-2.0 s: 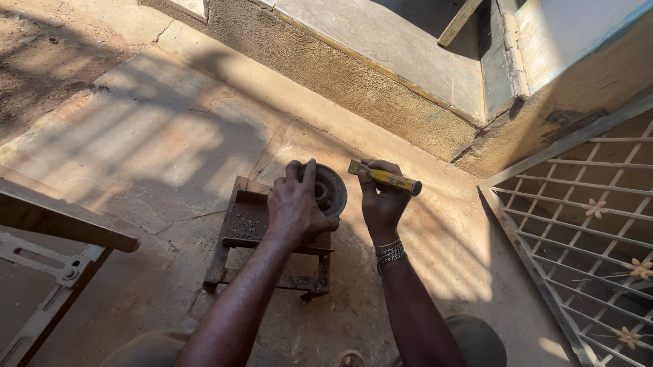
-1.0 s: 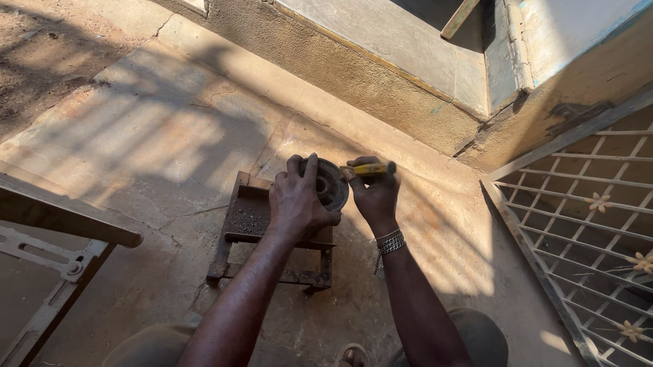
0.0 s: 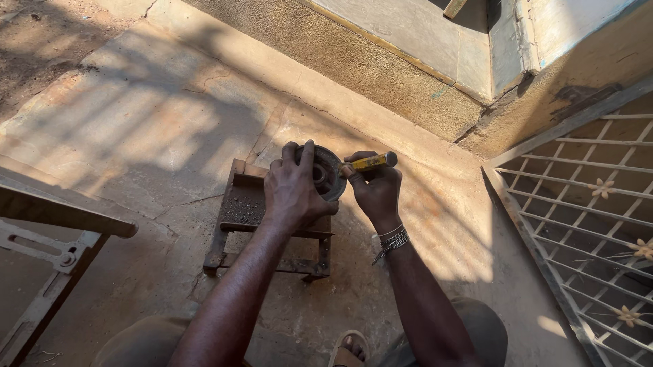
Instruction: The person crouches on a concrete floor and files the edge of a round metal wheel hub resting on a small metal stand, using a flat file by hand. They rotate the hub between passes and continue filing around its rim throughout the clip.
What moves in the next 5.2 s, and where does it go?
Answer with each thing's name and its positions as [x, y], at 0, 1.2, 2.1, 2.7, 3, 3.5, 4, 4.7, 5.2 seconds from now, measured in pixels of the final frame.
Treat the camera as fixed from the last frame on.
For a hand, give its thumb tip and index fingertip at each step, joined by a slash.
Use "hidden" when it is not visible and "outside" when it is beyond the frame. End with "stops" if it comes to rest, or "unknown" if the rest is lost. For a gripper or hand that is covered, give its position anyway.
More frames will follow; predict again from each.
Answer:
yellow-handled flat chisel: [368, 163] [371, 160] [378, 168] [379, 160] [391, 166] [387, 168] [385, 168] [395, 171] [390, 166]

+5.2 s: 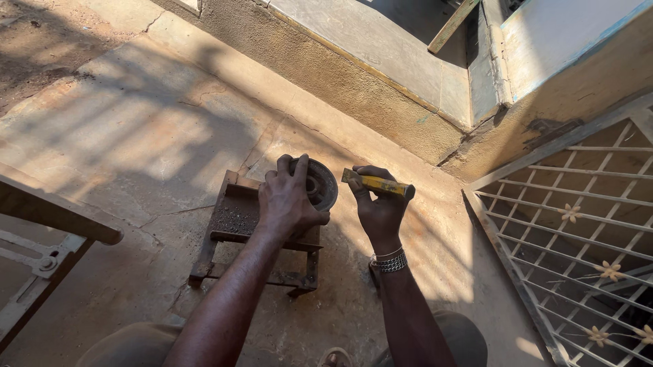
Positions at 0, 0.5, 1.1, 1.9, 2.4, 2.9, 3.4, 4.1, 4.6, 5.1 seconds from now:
yellow-handled flat chisel: [377, 185] [373, 183] [361, 187] [370, 179] [372, 181] [373, 185] [373, 184] [359, 184] stops
right hand: [346, 179]/[354, 171] [343, 180]/[352, 171] [340, 185]/[349, 179] [342, 180]/[350, 174] [346, 182]/[353, 176] [344, 182]/[351, 175] [345, 183]/[352, 176] [337, 187]/[343, 182] stops

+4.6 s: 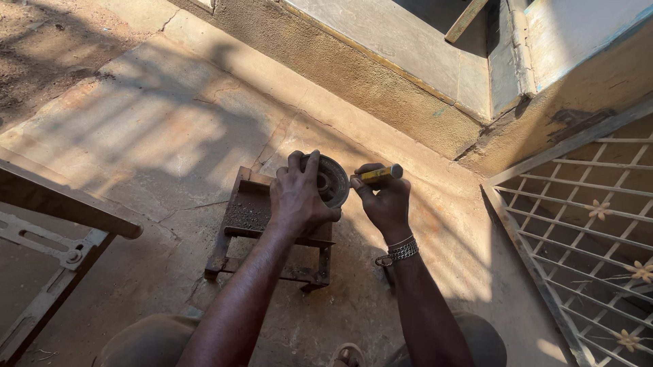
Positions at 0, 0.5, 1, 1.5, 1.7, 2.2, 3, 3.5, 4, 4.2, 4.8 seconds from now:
yellow-handled flat chisel: [377, 175] [374, 178] [381, 179] [388, 180] [375, 181] [376, 178] [384, 187] [384, 183] [378, 178] [370, 172] [384, 164]
right hand: [355, 181]/[360, 172] [351, 183]/[356, 174] [358, 182]/[363, 173] [362, 179]/[367, 174] [353, 182]/[360, 176] [353, 183]/[357, 176] [356, 187]/[365, 180] [354, 183]/[367, 175] [354, 181]/[361, 171] [354, 178]/[360, 169] [358, 171]/[363, 159]

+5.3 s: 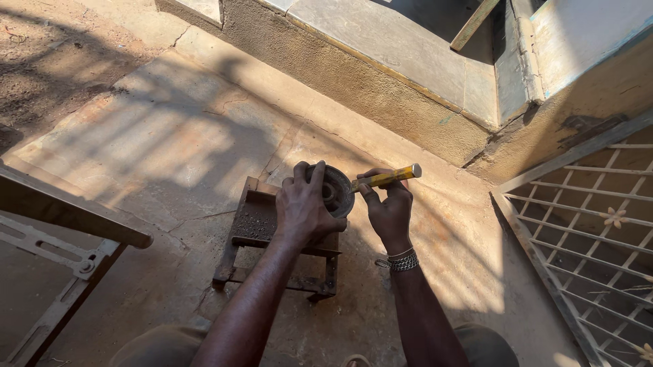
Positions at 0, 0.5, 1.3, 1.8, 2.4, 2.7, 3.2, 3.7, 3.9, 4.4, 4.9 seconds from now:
yellow-handled flat chisel: [387, 177] [382, 198] [385, 188] [388, 183] [388, 195] [380, 199] [379, 197] [402, 193] [374, 187] [377, 178] [376, 177]
round metal wheel hub: [326, 193] [319, 193] [312, 194] [314, 192] [321, 192] stops
left hand: [341, 226]/[317, 162] [328, 229]/[317, 158] [320, 227]/[314, 154] [328, 228]/[324, 155] [337, 228]/[330, 167] [341, 229]/[334, 170] [338, 229]/[331, 168] [339, 225]/[318, 163] stops
right hand: [361, 184]/[366, 176] [371, 194]/[367, 191] [382, 179]/[372, 179] [391, 174]/[370, 175] [378, 190]/[378, 186] [369, 197]/[369, 191] [369, 194]/[368, 188] [390, 193]/[390, 181] [359, 185]/[362, 181] [362, 177]/[366, 174] [358, 176]/[364, 171]

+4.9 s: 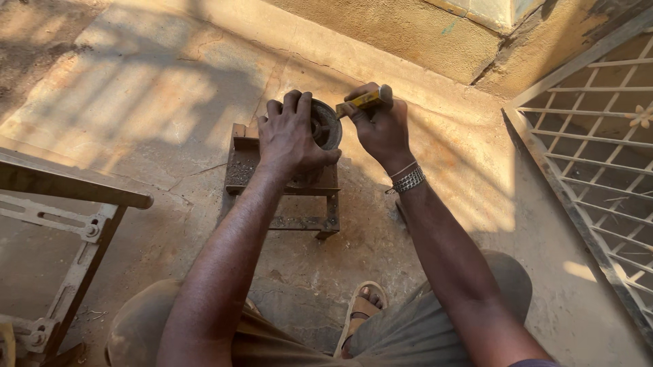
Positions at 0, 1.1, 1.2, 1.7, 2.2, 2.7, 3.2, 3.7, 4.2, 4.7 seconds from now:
yellow-handled flat chisel: [364, 101] [371, 104] [351, 106] [347, 109] [363, 105] [367, 109] [360, 112] [349, 117] [374, 107] [368, 110]
right hand: [344, 102]/[350, 95] [340, 104]/[345, 92] [333, 116]/[336, 104] [329, 119]/[333, 107] [343, 114]/[350, 100] [347, 114]/[353, 103] [338, 115]/[345, 106] [329, 119]/[334, 108] [349, 110]/[355, 100] [342, 113]/[349, 103]

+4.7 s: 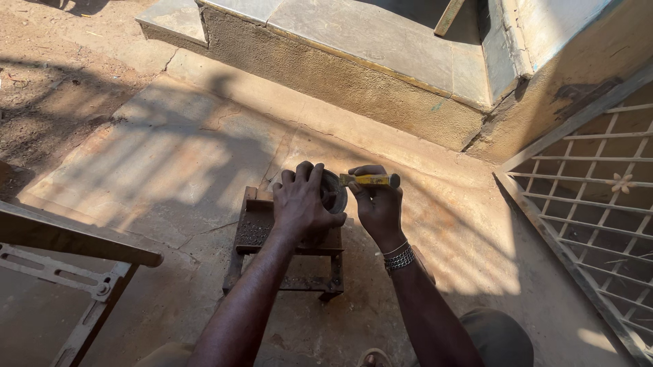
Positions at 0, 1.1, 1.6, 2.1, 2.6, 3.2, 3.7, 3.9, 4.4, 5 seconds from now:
yellow-handled flat chisel: [369, 180] [361, 178] [360, 175] [373, 175] [366, 174] [385, 184] [377, 180] [382, 177] [381, 184] [369, 182]

